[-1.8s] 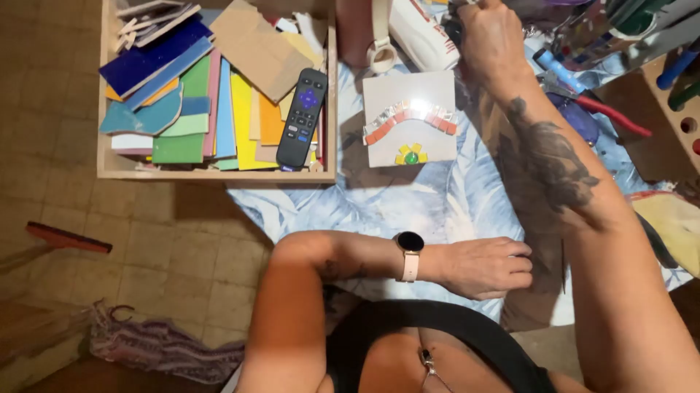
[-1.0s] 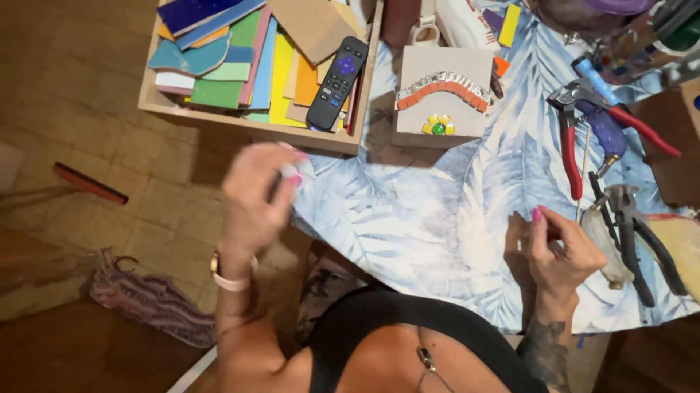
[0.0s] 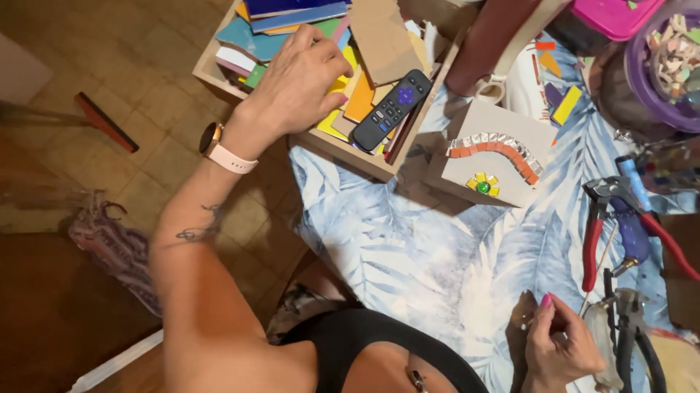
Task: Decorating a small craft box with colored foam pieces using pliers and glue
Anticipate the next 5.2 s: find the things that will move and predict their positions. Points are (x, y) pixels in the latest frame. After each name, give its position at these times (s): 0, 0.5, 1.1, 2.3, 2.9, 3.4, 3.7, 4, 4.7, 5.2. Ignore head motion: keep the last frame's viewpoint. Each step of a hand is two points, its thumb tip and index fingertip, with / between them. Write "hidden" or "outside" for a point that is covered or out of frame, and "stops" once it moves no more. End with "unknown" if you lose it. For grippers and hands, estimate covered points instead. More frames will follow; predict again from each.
long blue tile strip: (300, 17) (300, 17) (300, 17) (300, 17) (300, 17) (300, 17) (300, 17) (300, 17) (335, 8) (482, 302)
large green tile: (326, 29) (326, 29) (326, 29) (300, 60) (313, 58) stops
left hand: (348, 98)/(344, 73) (322, 57)/(314, 27) (287, 88)/(245, 72) (311, 95)/(240, 79) (289, 34)/(241, 29) (338, 62)/(354, 27) (305, 26)/outside (297, 21)/(276, 10) (317, 13)/(308, 6) (451, 270)/(447, 277)
right hand: (552, 296)/(554, 296) (552, 298)/(552, 300) (549, 296)/(551, 294) (549, 297)/(550, 293) (549, 296)/(552, 294) (552, 298)/(554, 294) (551, 298)/(554, 296) (553, 297)/(557, 296) (552, 304)/(557, 302) (487, 303)/(462, 283)

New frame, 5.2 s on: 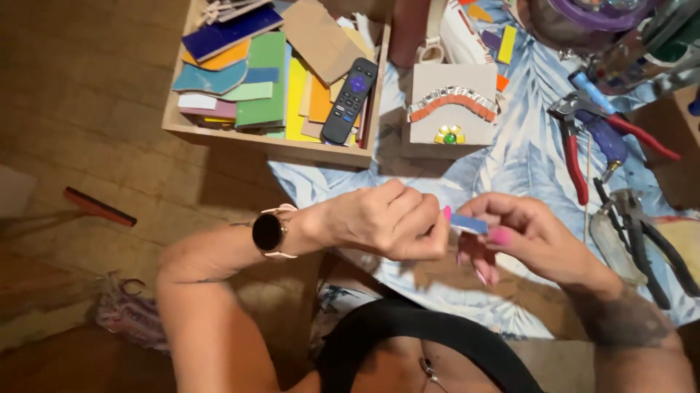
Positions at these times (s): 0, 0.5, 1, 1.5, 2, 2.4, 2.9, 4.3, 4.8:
long blue tile strip: (467, 224) (446, 163) (351, 106) (321, 79) (321, 98) stops
black remote with purple buttons: (349, 102) (349, 102) (349, 102) (349, 102) (349, 102) (349, 102) (349, 102) (349, 102) (354, 65)
large green tile: (262, 81) (262, 81) (262, 81) (262, 81) (262, 81) (262, 81) (265, 76) (265, 58) (259, 62)
left hand: (435, 209)/(435, 218) (422, 178)/(396, 154) (317, 140)/(329, 140) (321, 97)/(309, 105) (216, 78)/(199, 79) (249, 123)/(203, 96) (278, 119)/(250, 59) (277, 100)/(262, 31) (356, 91)/(323, 103)
right hand: (481, 232)/(455, 224) (500, 156)/(491, 167) (474, 205)/(458, 172) (469, 205)/(460, 181) (480, 196)/(473, 171) (483, 198)/(475, 177) (480, 199)/(474, 182) (481, 211)/(471, 193) (480, 217)/(472, 196)

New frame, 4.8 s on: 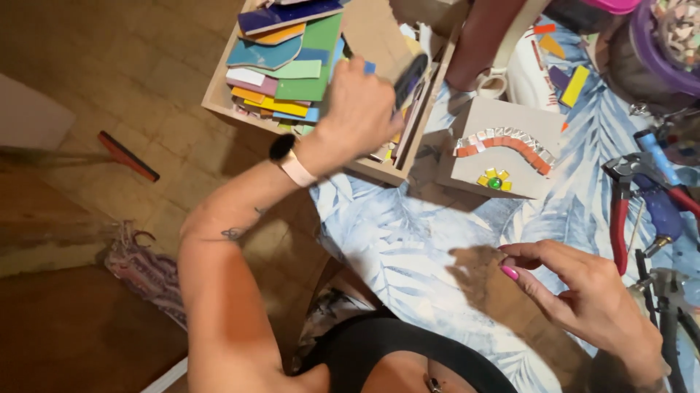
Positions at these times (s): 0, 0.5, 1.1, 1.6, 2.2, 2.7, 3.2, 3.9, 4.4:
pink tile strip: hidden hidden hidden hidden (477, 232) (493, 307) (498, 287) (501, 290) (491, 273)
clear-handled glass cutter: (641, 329) (641, 329) (641, 329) (641, 329) (641, 329) (641, 329) (641, 329) (641, 329) (636, 310)
left hand: (404, 112)/(367, 118) (417, 50)/(401, 36) (394, 162)/(400, 106) (409, 148)/(405, 73) (497, 278)/(480, 196) (494, 266)/(501, 258) (477, 251)/(493, 250) (483, 267)/(479, 256) (469, 264)/(479, 250)
right hand: (510, 280)/(505, 255) (510, 280)/(502, 259) (491, 271)/(486, 252) (501, 278)/(493, 256) (485, 270)/(475, 256) (496, 329)/(489, 317) (516, 315)/(511, 299) (530, 307)/(525, 292) (628, 319)/(665, 320)

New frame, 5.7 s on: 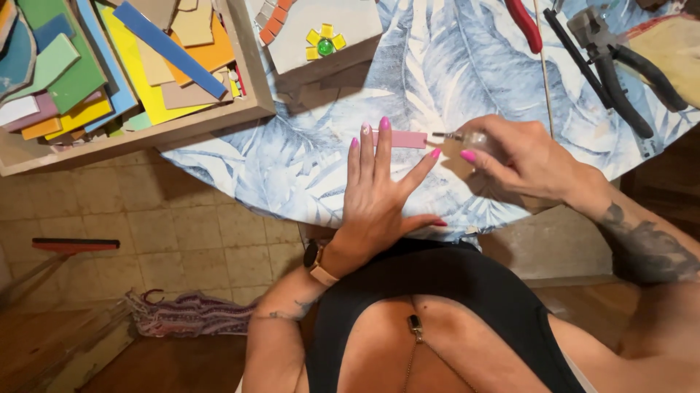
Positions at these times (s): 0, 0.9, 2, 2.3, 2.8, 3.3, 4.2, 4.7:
clear-handled glass cutter: (474, 140) (454, 151) (447, 151) (446, 150) (444, 149) (439, 148) (430, 148) (421, 148)
left hand: (444, 226)/(437, 149) (400, 186)/(355, 123) (399, 189)/(355, 123) stops
right hand: (471, 157)/(461, 132) (456, 161)/(463, 146) (447, 168)/(467, 153) (444, 167)/(466, 157) (442, 165)/(461, 155) (438, 166)/(455, 157) (423, 167)/(448, 158) (411, 168)/(435, 161)

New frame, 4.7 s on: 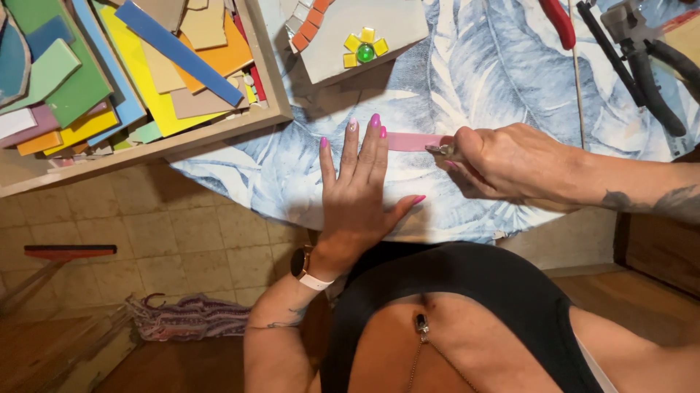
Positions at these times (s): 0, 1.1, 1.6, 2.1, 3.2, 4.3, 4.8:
pink tile strip: (417, 142) (401, 139) (423, 148) (423, 148) (417, 150) (436, 183) (439, 145)
clear-handled glass cutter: (450, 151) (413, 151) (467, 114) (480, 145) (582, 152) stops
black-handled pliers: (645, 59) (645, 59) (645, 59) (645, 59) (644, 54) outside (577, 133)
left hand: (429, 195)/(384, 130) (423, 198)/(379, 133) (413, 189)/(378, 134) (392, 161)/(390, 134) (378, 162)/(389, 155) (435, 198)/(419, 194) (430, 185)/(400, 179)
right hand: (447, 174)/(473, 166) (413, 167)/(437, 152) (467, 124)/(461, 124) (500, 153)/(507, 136) (628, 96)/(689, 60) outside/(683, 90) (600, 187)/(593, 163)

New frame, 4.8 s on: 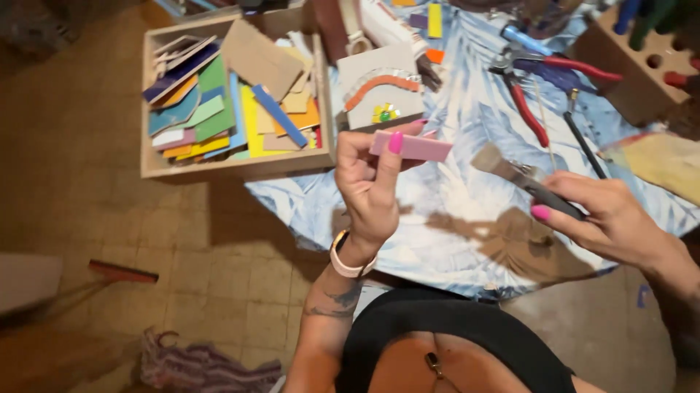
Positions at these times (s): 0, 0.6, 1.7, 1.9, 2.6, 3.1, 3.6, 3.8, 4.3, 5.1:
pink tile strip: (412, 147) (415, 193) (399, 200) (399, 201) (392, 201) (390, 208) (388, 208) (388, 207) (385, 196) (391, 182)
black-handled pliers: (530, 186) (505, 219) (469, 223) (469, 223) (451, 221) (449, 219) (447, 218) (447, 218) (455, 215) (492, 199)
left hand: (395, 145)/(384, 149) (387, 184)/(388, 188) (377, 196)/(379, 199) (376, 196)/(378, 200) (332, 183)/(363, 193) (327, 192)/(358, 211) (324, 191)/(355, 212) (326, 191)/(356, 211) (324, 189)/(365, 186) (382, 200)/(370, 187)
right hand: (539, 216)/(536, 200) (522, 243)/(529, 244) (485, 247)/(507, 249) (485, 247)/(504, 250) (467, 244)/(478, 239) (468, 238)/(479, 235) (471, 235)/(471, 232) (465, 238)/(474, 233) (472, 238)/(477, 225) (506, 230)/(510, 209)

